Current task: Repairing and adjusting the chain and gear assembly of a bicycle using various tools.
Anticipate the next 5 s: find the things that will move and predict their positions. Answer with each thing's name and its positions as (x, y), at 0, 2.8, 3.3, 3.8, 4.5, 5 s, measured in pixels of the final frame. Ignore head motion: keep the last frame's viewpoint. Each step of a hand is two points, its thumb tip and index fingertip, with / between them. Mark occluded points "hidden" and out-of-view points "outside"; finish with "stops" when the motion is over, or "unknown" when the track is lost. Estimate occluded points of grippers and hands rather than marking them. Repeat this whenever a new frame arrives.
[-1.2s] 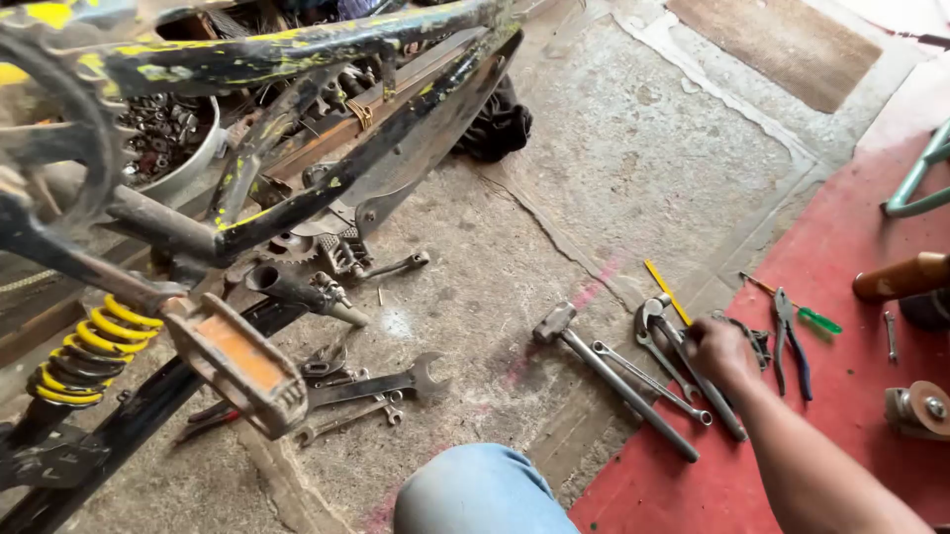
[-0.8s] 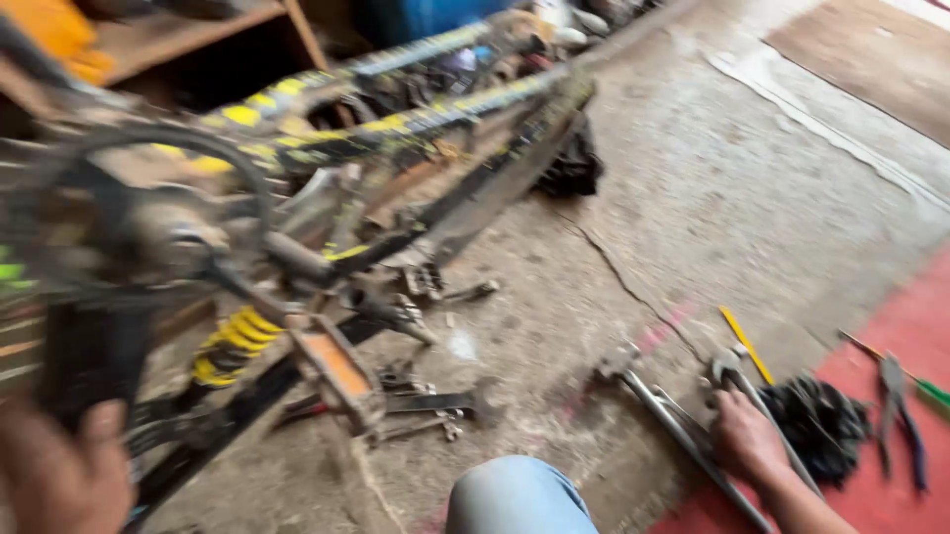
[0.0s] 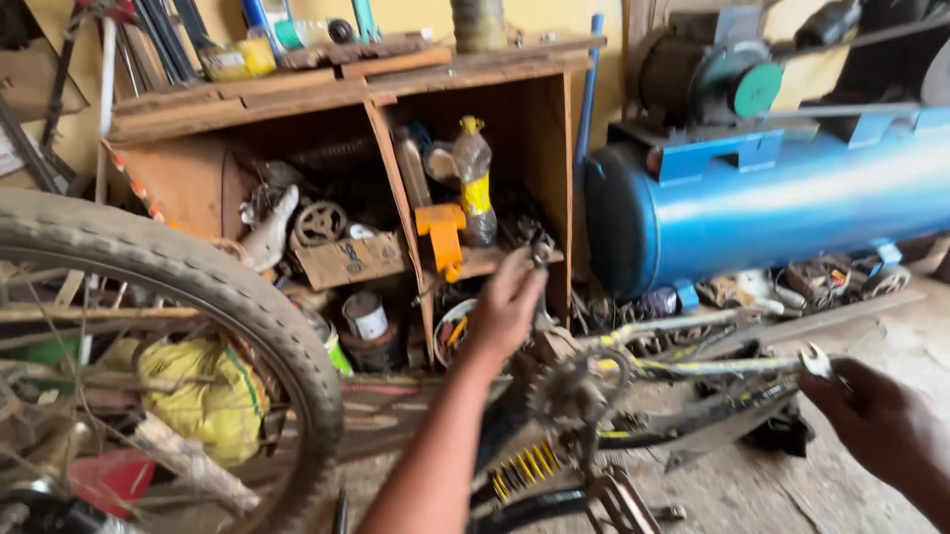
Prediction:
steel open-ended wrench: (825, 374) hidden hidden hidden (604, 277) (597, 289)
dark gray bicycle pedal: hidden (390, 191) (396, 183) (422, 180) (561, 200) (559, 287)
left hand: (541, 272)/(535, 251) (397, 204)/(376, 207) (392, 194)/(371, 185) (414, 187)/(403, 171) (548, 171)/(544, 173) (537, 254)/(534, 255)

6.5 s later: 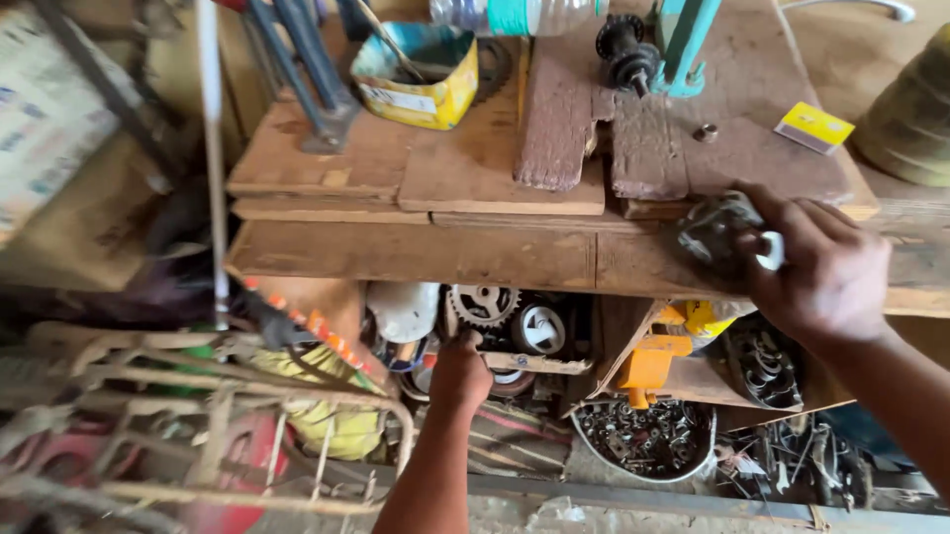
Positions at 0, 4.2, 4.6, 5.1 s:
steel open-ended wrench: (769, 251) (844, 236) (868, 232) (879, 238)
dark gray bicycle pedal: (720, 234) (782, 211) (809, 208) (821, 219)
worn gray-brown bicycle pedal: hidden hidden (544, 308) (562, 321)
light blue bicycle pedal: hidden (539, 305) (577, 378) (599, 396)
left hand: (486, 357)/(480, 343) (507, 263)/(517, 261) (535, 339)/(555, 338) (555, 357)/(576, 368)
right hand: (748, 233)/(750, 186) (817, 204)/(812, 161) (839, 206)/(837, 164) (849, 207)/(853, 164)

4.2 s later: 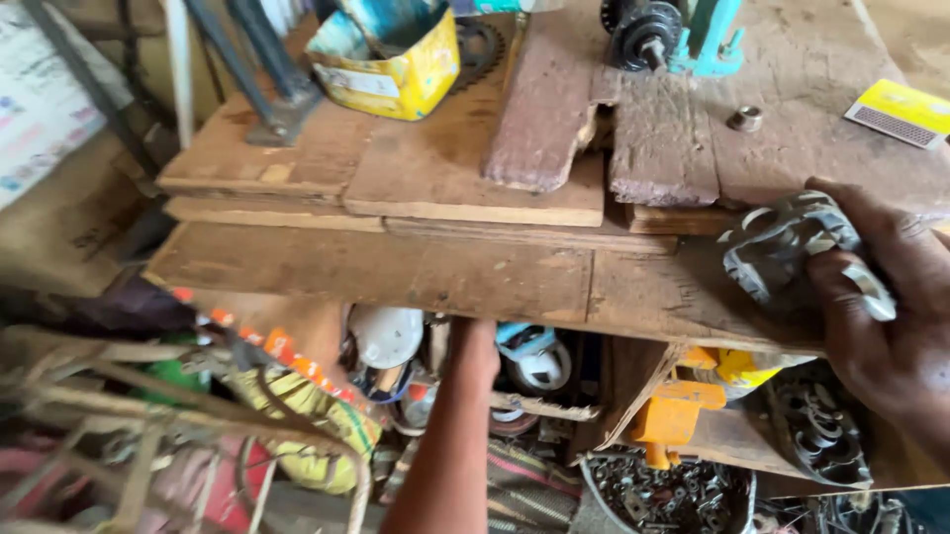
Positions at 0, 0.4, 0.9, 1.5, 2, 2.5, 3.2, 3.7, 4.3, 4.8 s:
steel open-ended wrench: (870, 291) (904, 288) (919, 300) (895, 310) (858, 404) (616, 459) outside outside outside outside
dark gray bicycle pedal: (787, 252) (821, 251) (835, 267) (812, 272) (795, 347) hidden hidden hidden hidden hidden
worn gray-brown bicycle pedal: hidden (513, 347) (526, 365) (523, 366) (523, 487) outside outside outside outside outside
light blue bicycle pedal: (520, 338) (545, 432) (564, 460) (552, 449) outside outside (559, 441) hidden hidden hidden
left hand: (485, 290)/(499, 288) (501, 382)/(523, 383) (516, 408)/(538, 424) (517, 400)/(530, 397) outside/(555, 524) outside (509, 475)/(538, 464) outside outside outside
right hand: (834, 247)/(827, 189) (863, 250)/(859, 196) (875, 253)/(880, 196) (847, 272)/(863, 202) (828, 383)/(861, 315) (607, 488)/(600, 501) outside outside outside outside

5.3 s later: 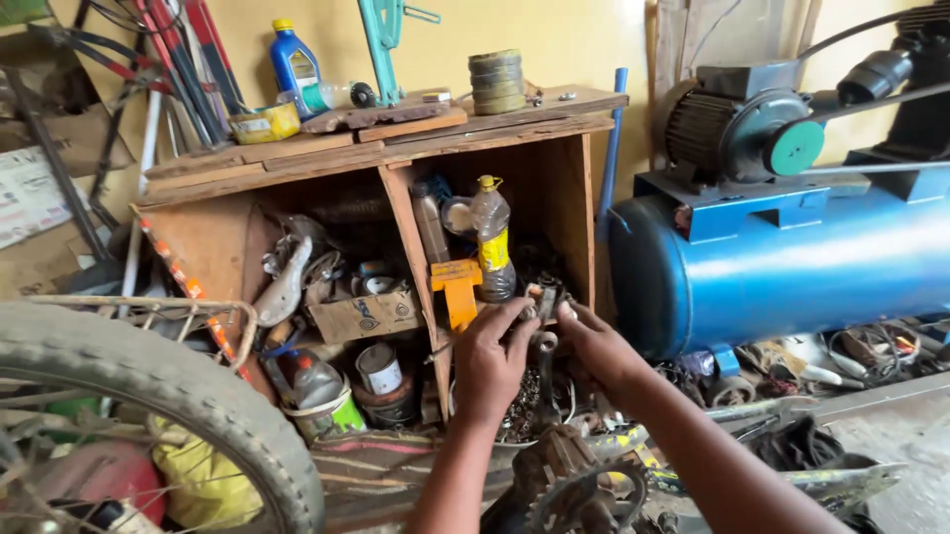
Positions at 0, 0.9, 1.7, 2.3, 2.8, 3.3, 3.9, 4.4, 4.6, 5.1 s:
steel open-ended wrench: (573, 363) hidden (561, 376) (560, 373) (560, 374) (555, 373) (558, 377) (558, 376) (560, 375) (611, 264)
worn gray-brown bicycle pedal: (543, 304) (526, 315) (523, 304) (520, 306) (522, 307) (524, 306) (523, 306) (527, 311) (514, 310) (505, 308)
left hand: (535, 319)/(527, 300) (522, 352)/(537, 319) (515, 348)/(538, 316) (516, 344)/(535, 319) (520, 349)/(533, 318) (522, 349)/(526, 319) (526, 343)/(542, 323) (515, 316)/(514, 288) (470, 290)/(510, 297) (473, 288)/(516, 290)
right hand: (556, 311)/(546, 310) (531, 304)/(519, 305) (546, 287)/(534, 303) (544, 287)/(532, 302) (545, 290)/(532, 298) (549, 288)/(530, 292) (545, 291)/(524, 293) (545, 293)/(522, 290) (535, 296)/(513, 292) (541, 343)/(490, 325)

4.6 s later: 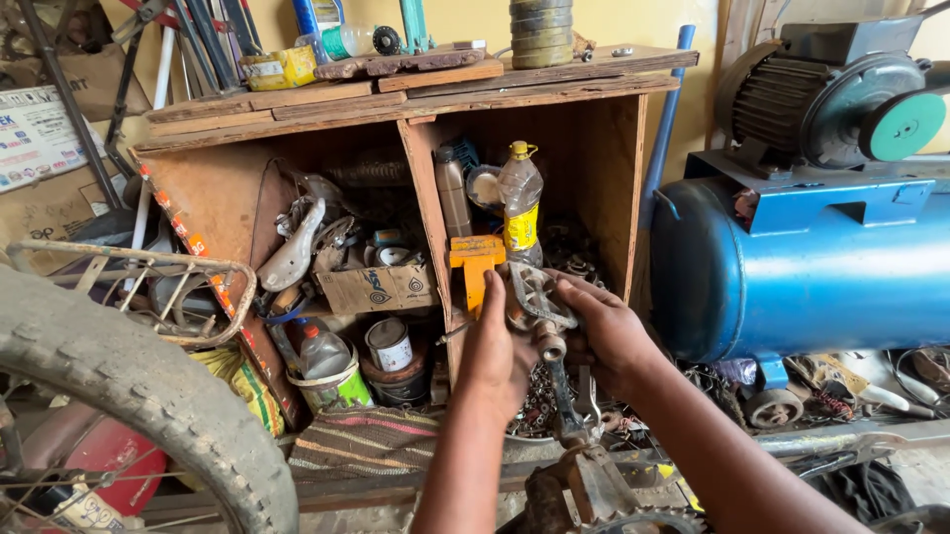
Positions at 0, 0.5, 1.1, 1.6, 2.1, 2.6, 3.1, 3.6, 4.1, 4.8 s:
steel open-ended wrench: (586, 381) (672, 254) (635, 276) (645, 282) (633, 286) (620, 291) (606, 295) (541, 276) (572, 301) (545, 275)
worn gray-brown bicycle pedal: (539, 300) (528, 299) (525, 308) (525, 303) (524, 304) (526, 299) (541, 308) (565, 317) stops
left hand: (490, 272)/(536, 284) (493, 269)/(544, 276) (504, 266)/(525, 280) (502, 268)/(532, 281) (505, 268)/(526, 272) (502, 271)/(521, 270) (508, 273)/(539, 288) (544, 344)/(570, 361) (568, 369)/(584, 382) (570, 370)/(584, 383)
right hand: (566, 285)/(539, 279) (572, 344)/(511, 316) (555, 357)/(536, 337) (562, 355)/(531, 339) (557, 356)/(535, 332) (560, 356)/(537, 329) (570, 243)/(550, 234) (504, 191)/(478, 202) (567, 278)/(564, 273) (563, 312)/(567, 308)

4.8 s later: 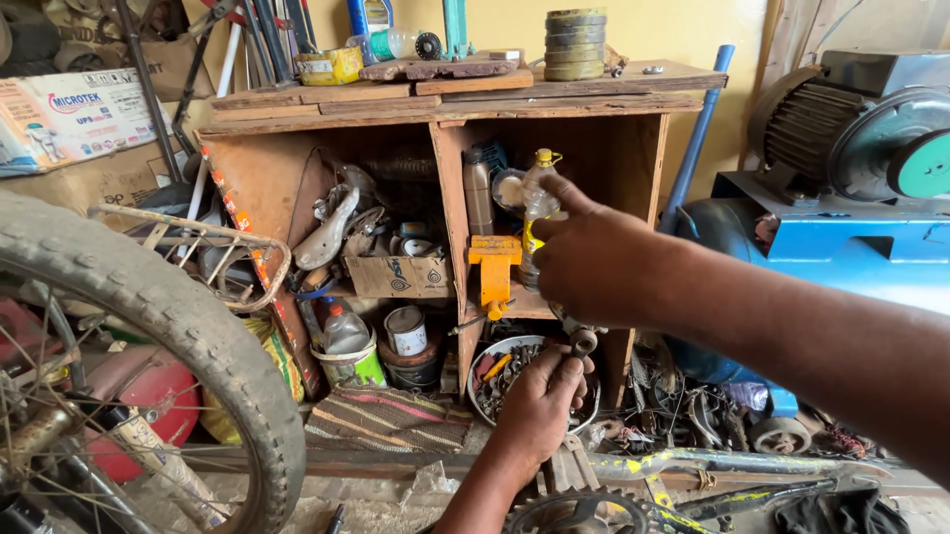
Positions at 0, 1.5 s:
right hand: (575, 303)/(580, 299) (551, 263)/(542, 227)

